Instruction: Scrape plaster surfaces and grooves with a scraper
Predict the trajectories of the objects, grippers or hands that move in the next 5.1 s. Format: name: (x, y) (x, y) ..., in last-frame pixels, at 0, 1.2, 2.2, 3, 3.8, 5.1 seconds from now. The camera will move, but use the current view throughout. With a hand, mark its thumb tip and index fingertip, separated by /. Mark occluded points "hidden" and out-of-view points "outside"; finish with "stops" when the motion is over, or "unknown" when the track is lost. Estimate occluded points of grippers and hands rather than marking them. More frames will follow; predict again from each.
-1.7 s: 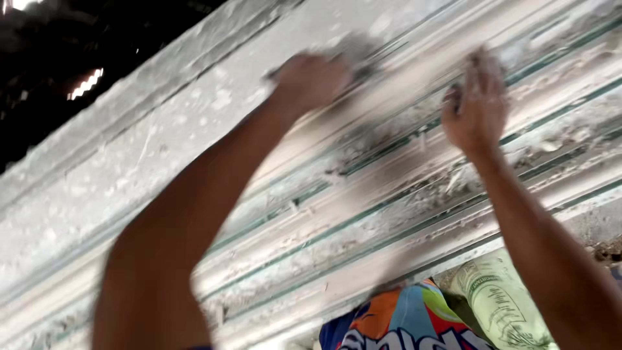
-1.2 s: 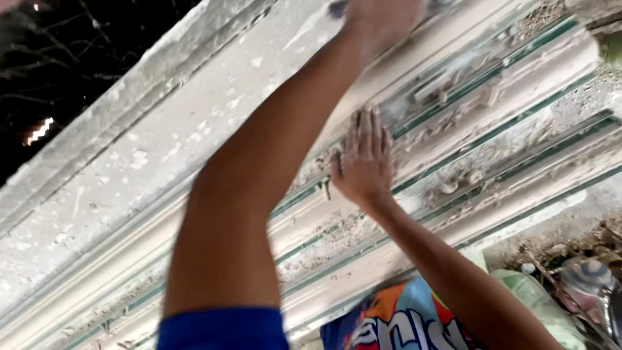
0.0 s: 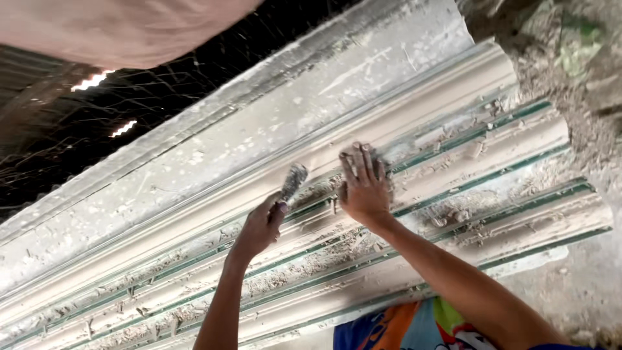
metal scraper with purple handle: (287, 192) (362, 156) (431, 126) (483, 105) outside outside
left hand: (284, 209)/(282, 194) (360, 170)/(368, 156) (436, 146)/(443, 139) (483, 121)/(478, 128) outside outside
right hand: (346, 179)/(340, 150) (520, 108)/(553, 86) stops

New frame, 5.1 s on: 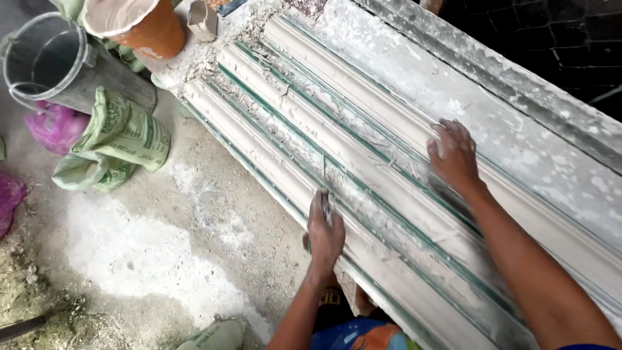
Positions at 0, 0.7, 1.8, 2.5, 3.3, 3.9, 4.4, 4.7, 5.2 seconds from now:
metal scraper with purple handle: (325, 194) (326, 73) (315, 69) (286, 51) (278, 53) (291, 75) (299, 57) (345, 100) (394, 129)
left hand: (334, 209)/(320, 187) (341, 94)/(329, 78) (327, 90)/(317, 77) (292, 64)/(281, 44) (281, 59)/(275, 51) (285, 92)/(288, 80) (290, 60)/(291, 66) (327, 102)/(330, 106) (378, 131)/(373, 134)
right hand: (429, 144)/(430, 127) (371, 112)/(368, 93) (371, 110)/(367, 91) (370, 107)/(367, 90) (368, 105)/(365, 86) (372, 111)/(371, 94) (381, 117)/(390, 97) (419, 179)/(441, 175) (414, 188)/(443, 201)

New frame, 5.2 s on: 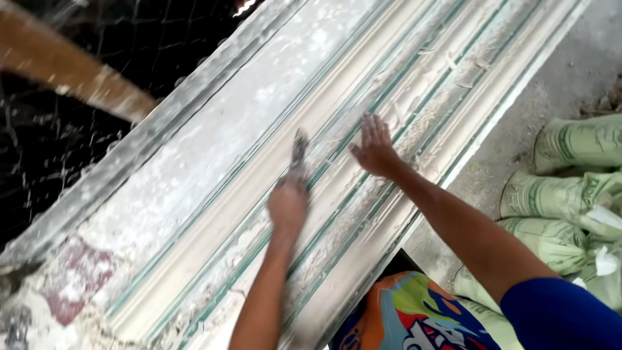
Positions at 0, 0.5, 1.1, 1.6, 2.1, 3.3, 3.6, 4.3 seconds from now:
metal scraper with purple handle: (297, 163) (407, 29) outside outside outside outside outside outside
left hand: (302, 181)/(299, 185) (411, 39)/(404, 48) (447, 10)/(445, 6) outside outside outside outside outside
right hand: (349, 145)/(361, 119) (362, 150)/(362, 137) outside outside outside outside outside outside

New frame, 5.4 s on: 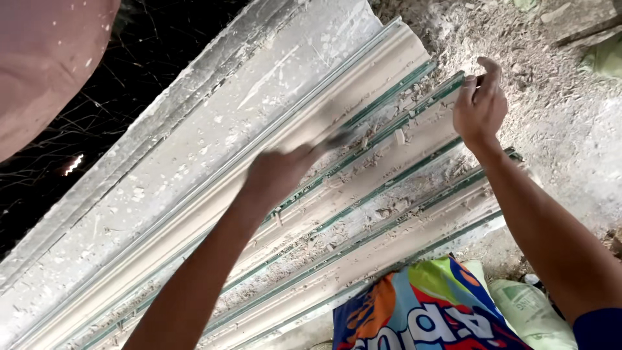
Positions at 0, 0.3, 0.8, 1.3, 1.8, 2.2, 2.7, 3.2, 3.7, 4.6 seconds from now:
metal scraper with purple handle: (326, 144) (316, 155) (355, 155) (302, 178) (176, 259) (81, 333) outside outside outside outside
left hand: (318, 161)/(332, 141) (304, 174)/(319, 151) (351, 190)/(351, 167) (300, 188)/(294, 172) (175, 261)/(172, 258) (77, 335)/(87, 327) outside outside outside outside
right hand: (475, 76)/(482, 61) (475, 76)/(478, 57) (360, 171)/(352, 160) (320, 184)/(302, 171) (182, 270)/(173, 256) (82, 342)/(74, 335) outside outside outside outside

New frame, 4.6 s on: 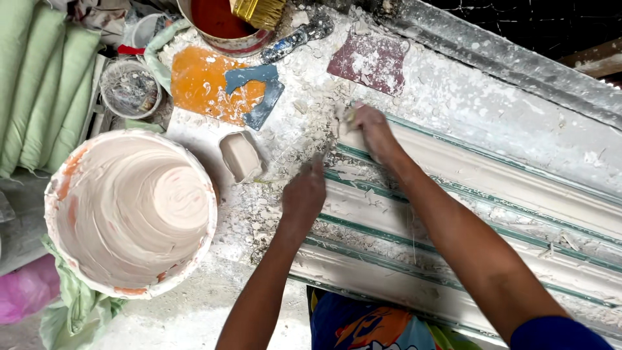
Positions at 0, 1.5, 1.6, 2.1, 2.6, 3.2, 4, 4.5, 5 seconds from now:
metal scraper with purple handle: (321, 157) (327, 155) (335, 147) (339, 127) (328, 150) (342, 131) (328, 139) (335, 135) (332, 145)
left hand: (318, 177)/(319, 158) (325, 175)/(325, 156) (326, 174)/(327, 152) (343, 146)/(340, 147) (330, 169)/(327, 148) (340, 150)/(338, 147) (331, 151)/(329, 146) (340, 144)/(335, 141) (343, 142)/(338, 146)
right hand: (353, 112)/(347, 129) (357, 120)/(364, 131) (359, 117)/(367, 130) (362, 108)/(362, 110) (347, 117)/(360, 129) (354, 113)/(357, 123) (359, 111)/(361, 125) (353, 110)/(356, 122) (367, 115)/(363, 123)

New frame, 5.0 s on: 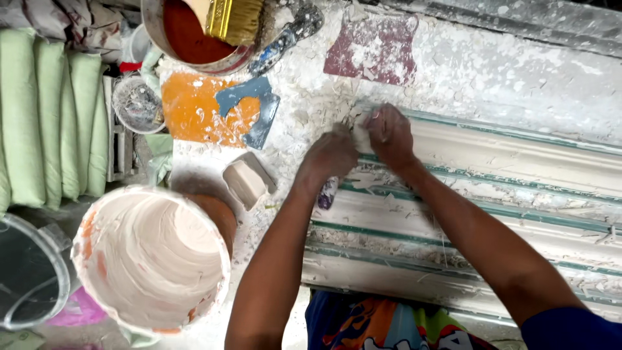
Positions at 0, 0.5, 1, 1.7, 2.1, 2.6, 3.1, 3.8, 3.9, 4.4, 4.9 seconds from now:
metal scraper with purple handle: (340, 151) (345, 133) (351, 121) (432, 155) (473, 147) (486, 134) (406, 116) (426, 141) (429, 143) (430, 156) (463, 124)
left hand: (351, 148)/(348, 150) (342, 158)/(339, 147) (351, 140)/(347, 117) (427, 166)/(417, 138) (454, 171)/(450, 140) (457, 140)/(458, 128) (382, 133)/(380, 119) (443, 152)/(415, 130) (436, 155)/(418, 136) (433, 146)/(437, 138) (379, 139)/(377, 117)
right hand: (374, 110)/(371, 119) (381, 111)/(378, 131) (387, 113)/(381, 130) (452, 190)/(446, 150) (492, 169)/(484, 147) (514, 151)/(498, 125) (424, 127)/(416, 117) (418, 203)/(428, 162) (440, 204)/(448, 177) (439, 197)/(444, 155) (471, 127)/(448, 127)

